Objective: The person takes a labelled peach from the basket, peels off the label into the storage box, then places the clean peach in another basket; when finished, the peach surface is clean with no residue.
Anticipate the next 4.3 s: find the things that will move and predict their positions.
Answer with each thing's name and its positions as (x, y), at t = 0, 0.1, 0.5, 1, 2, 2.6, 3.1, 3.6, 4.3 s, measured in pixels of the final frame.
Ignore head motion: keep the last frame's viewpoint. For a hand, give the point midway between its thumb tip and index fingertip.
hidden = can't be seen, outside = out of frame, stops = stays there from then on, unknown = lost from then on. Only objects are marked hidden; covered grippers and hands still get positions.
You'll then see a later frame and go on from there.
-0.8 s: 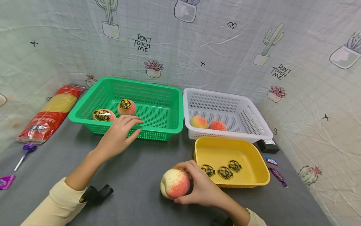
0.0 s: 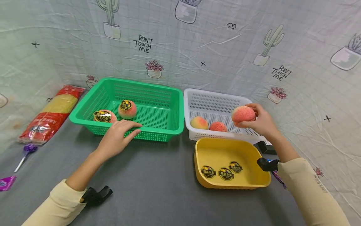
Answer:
yellow and pink peach: (243, 116) (242, 118) (237, 127) (234, 128) hidden (234, 128) stops
reddish pink peach: (105, 117) (105, 117) (105, 117) (105, 117) (105, 117) (105, 117) (104, 117) (103, 117) (128, 106)
black and yellow fruit label: (102, 116) (102, 116) (102, 116) (102, 116) (102, 116) (102, 116) (102, 116) (101, 117) (130, 103)
left hand: (139, 130) (139, 130) (139, 130) (139, 130) (78, 107) stops
right hand: (241, 115) (241, 116) (235, 126) (232, 129) (188, 97) (125, 114) (105, 116) (100, 116) (125, 108)

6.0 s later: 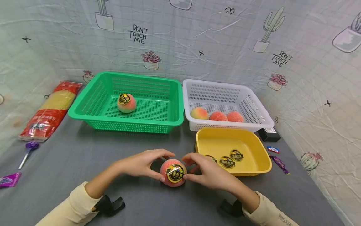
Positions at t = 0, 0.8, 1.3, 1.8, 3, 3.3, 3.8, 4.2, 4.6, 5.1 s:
reddish pink peach: (173, 173) (174, 173) (174, 172) (174, 172) (173, 172) (174, 172) (174, 175) (200, 159) (252, 113) (253, 114)
black and yellow fruit label: (175, 173) (183, 165) (221, 147) (220, 149) stops
left hand: (169, 168) (172, 170) (171, 170) (172, 170) (166, 156) (145, 127) (138, 122) stops
right hand: (181, 171) (192, 165) (226, 148) (226, 150) (175, 165) (170, 172) (170, 177) (196, 161) (248, 112) (250, 112)

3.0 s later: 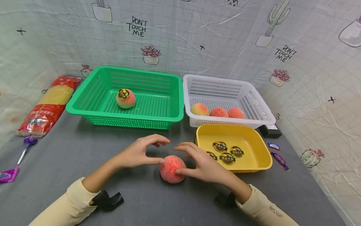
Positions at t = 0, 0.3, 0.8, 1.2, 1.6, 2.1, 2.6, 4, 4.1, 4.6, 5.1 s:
reddish pink peach: (173, 169) (173, 169) (173, 172) (199, 157) (254, 110) (254, 111) (251, 113) stops
speckled pink peach: (126, 99) (126, 99) (126, 99) (126, 99) (126, 99) (126, 99) (126, 99) (126, 99) (126, 99) (123, 100) (120, 104)
black and yellow fruit label: (124, 94) (124, 94) (124, 94) (124, 94) (124, 94) (124, 94) (124, 94) (124, 94) (124, 94) (121, 95) (119, 100)
left hand: (165, 153) (144, 123) (137, 118) (137, 119) (137, 120) (137, 120) (137, 120) (119, 112) (111, 112) (105, 117) (105, 118)
right hand: (174, 162) (169, 169) (170, 174) (196, 159) (250, 109) (251, 109) (249, 112) (153, 89) (138, 91) (117, 94) (117, 103)

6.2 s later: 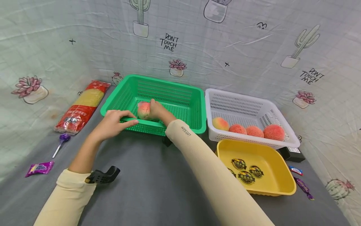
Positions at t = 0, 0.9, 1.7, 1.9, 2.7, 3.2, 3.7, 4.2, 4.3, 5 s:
speckled pink peach: (146, 110) (166, 107) (186, 180) (186, 180) (194, 178) (199, 184) stops
black and yellow fruit label: hidden hidden (177, 172) (178, 169) (190, 171) (204, 185) (207, 184) (234, 154) (231, 158) (225, 159)
left hand: (136, 122) (137, 120) (178, 166) (182, 173) (192, 177) (200, 185) stops
right hand: (145, 108) (168, 108) (187, 177) (187, 177) (196, 179) (211, 189) (214, 190) (239, 161) (237, 161) (229, 159)

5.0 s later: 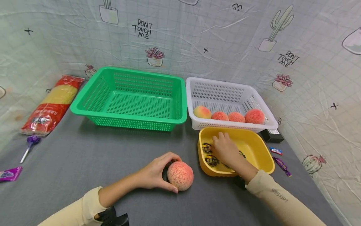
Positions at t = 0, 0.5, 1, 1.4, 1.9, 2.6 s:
speckled pink peach: (180, 176) (180, 176) (180, 176) (185, 177) (220, 107) (219, 103)
left hand: (179, 178) (171, 153) (139, 119) stops
right hand: (211, 147) (193, 156) (175, 179) (180, 179) (215, 108) (216, 100)

